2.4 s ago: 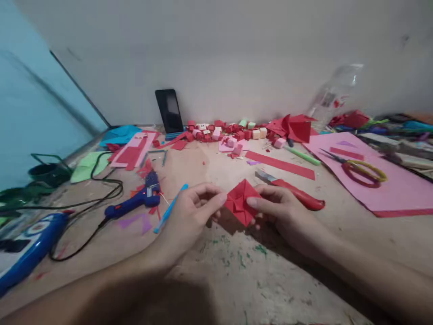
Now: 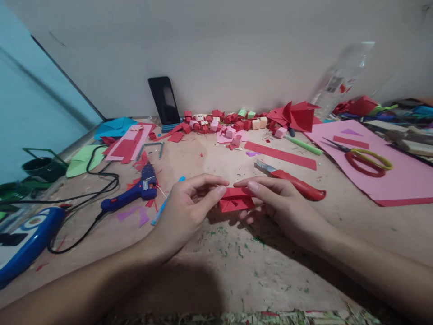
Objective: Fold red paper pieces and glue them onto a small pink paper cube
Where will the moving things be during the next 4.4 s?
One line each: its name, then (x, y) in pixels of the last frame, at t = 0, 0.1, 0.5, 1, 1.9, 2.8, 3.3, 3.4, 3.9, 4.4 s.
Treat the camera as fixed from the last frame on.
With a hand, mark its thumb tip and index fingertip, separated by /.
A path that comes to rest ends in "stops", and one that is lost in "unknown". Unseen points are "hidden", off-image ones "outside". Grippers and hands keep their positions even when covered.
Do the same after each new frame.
left hand: (227, 189)/(232, 191) (226, 185)/(231, 191) (233, 205)/(234, 180) (236, 199)/(234, 183) (230, 191)/(234, 190) (228, 187)/(228, 206) (229, 191)/(230, 208) (228, 189)/(229, 207) (226, 188)/(225, 199) (227, 190)/(227, 200)
right hand: (242, 182)/(232, 188) (242, 183)/(230, 188) (247, 178)/(235, 200) (243, 184)/(236, 192) (239, 191)/(234, 188) (237, 189)/(240, 202) (235, 194)/(242, 204) (235, 193)/(243, 205) (247, 186)/(242, 185) (252, 193)/(239, 191)

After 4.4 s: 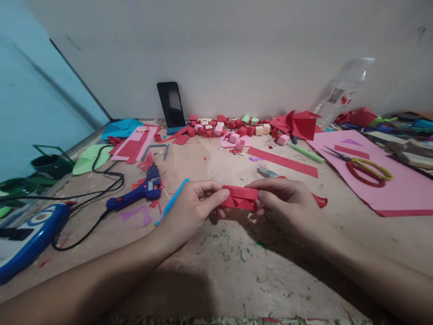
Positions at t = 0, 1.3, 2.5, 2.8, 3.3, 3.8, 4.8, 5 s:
folded red paper piece: (239, 198) (240, 193) (239, 203) (240, 203) (240, 200) (241, 212) (245, 211) (246, 212)
left hand: (232, 193)/(231, 204) (229, 194)/(233, 202) (230, 196)/(231, 203) (236, 198)/(234, 216) (234, 195)/(231, 212) (238, 210)/(240, 220) (241, 217)/(243, 223) (242, 212)/(247, 222)
right hand: (256, 198)/(243, 195) (245, 195)/(239, 192) (242, 198)/(245, 209) (241, 199)/(242, 207) (242, 193)/(247, 209) (238, 209)/(236, 210) (238, 202)/(243, 211) (240, 197)/(244, 205)

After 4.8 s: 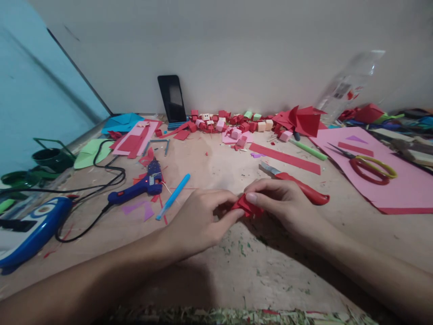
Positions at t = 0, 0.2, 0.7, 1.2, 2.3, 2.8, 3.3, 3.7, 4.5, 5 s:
folded red paper piece: (246, 206) (248, 207) (246, 209) (245, 215) (242, 224) (238, 216) (236, 209) (234, 206) (241, 194) (244, 205)
left hand: (243, 212)/(244, 218) (244, 208)/(248, 217) (242, 209)/(245, 219) (239, 205)/(241, 218) (244, 205)/(242, 218) (238, 195)/(235, 209) (237, 189)/(232, 202) (234, 186)/(230, 201) (235, 193)/(233, 206) (239, 204)/(243, 217)
right hand: (240, 197)/(245, 206) (242, 192)/(245, 201) (242, 197)/(243, 206) (240, 200)/(240, 210) (236, 211)/(248, 232) (237, 210)/(245, 228) (236, 207)/(240, 227) (237, 205)/(244, 222) (241, 194)/(244, 208) (246, 198)/(239, 190)

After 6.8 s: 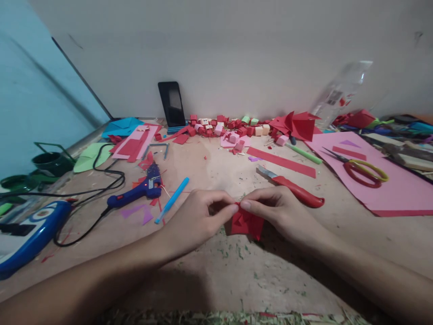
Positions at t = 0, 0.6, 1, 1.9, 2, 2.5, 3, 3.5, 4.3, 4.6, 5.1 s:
folded red paper piece: (246, 222) (237, 228) (237, 229) (237, 230) (235, 227) (231, 219) (246, 216) (241, 210) (239, 209) (238, 207) (242, 210)
left hand: (237, 208)/(240, 220) (238, 208)/(241, 218) (238, 209)/(241, 219) (239, 209)/(241, 219) (238, 205)/(240, 215) (233, 197)/(233, 206) (238, 205)/(233, 214) (236, 202)/(233, 216) (234, 198)/(230, 194) (233, 199)/(232, 198) (238, 206)/(224, 198)
right hand: (237, 206)/(238, 215) (235, 215)/(235, 224) (236, 218)/(237, 225) (234, 217)/(235, 226) (236, 214)/(235, 225) (238, 213)/(236, 223) (242, 201)/(244, 213) (236, 205)/(240, 214) (237, 205)/(232, 196) (238, 201)/(234, 196) (240, 201)/(242, 199)

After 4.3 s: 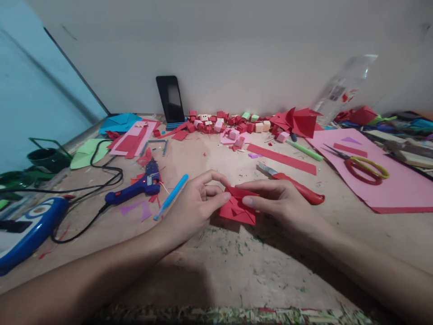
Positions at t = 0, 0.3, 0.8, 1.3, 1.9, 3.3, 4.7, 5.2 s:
folded red paper piece: (239, 206) (238, 204) (242, 206) (237, 197) (237, 199) (238, 203) (234, 205) (233, 201)
left hand: (234, 195)/(230, 190) (233, 196)/(232, 194) (237, 202)/(223, 195) (232, 191)/(224, 192) (238, 202)/(234, 195) (235, 198)/(232, 195) (234, 192)/(234, 198) (232, 194)/(231, 181)
right hand: (237, 202)/(232, 193) (238, 198)/(234, 192) (239, 197)/(242, 195) (242, 198)/(237, 187) (242, 203)/(246, 216) (237, 200)/(236, 198) (235, 199)/(233, 206) (236, 204)/(233, 204)

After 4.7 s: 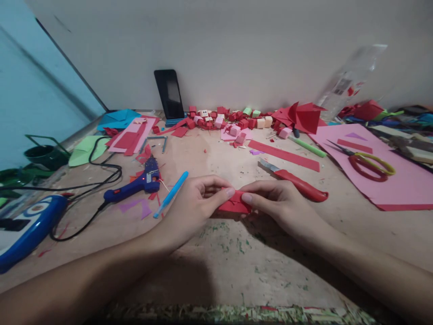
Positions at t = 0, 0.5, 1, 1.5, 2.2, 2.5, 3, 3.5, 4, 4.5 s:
folded red paper piece: (235, 203) (235, 198) (236, 206) (236, 209) (237, 212) (237, 210) (232, 203) (230, 200) (237, 195) (244, 200)
left hand: (236, 190)/(235, 196) (234, 192)/(232, 178) (235, 197)/(238, 187) (240, 199)/(241, 206) (240, 201)/(243, 209) (238, 197)/(239, 206) (236, 190)/(233, 198) (234, 187)/(233, 194) (238, 190)/(230, 186) (235, 195)/(245, 189)
right hand: (236, 197)/(234, 203) (238, 202)/(234, 201) (237, 203)/(239, 213) (238, 204)/(237, 212) (240, 202)/(238, 209) (236, 202)/(236, 210) (230, 208)/(236, 221) (231, 207)/(234, 222) (237, 196)/(241, 208) (241, 199)/(256, 215)

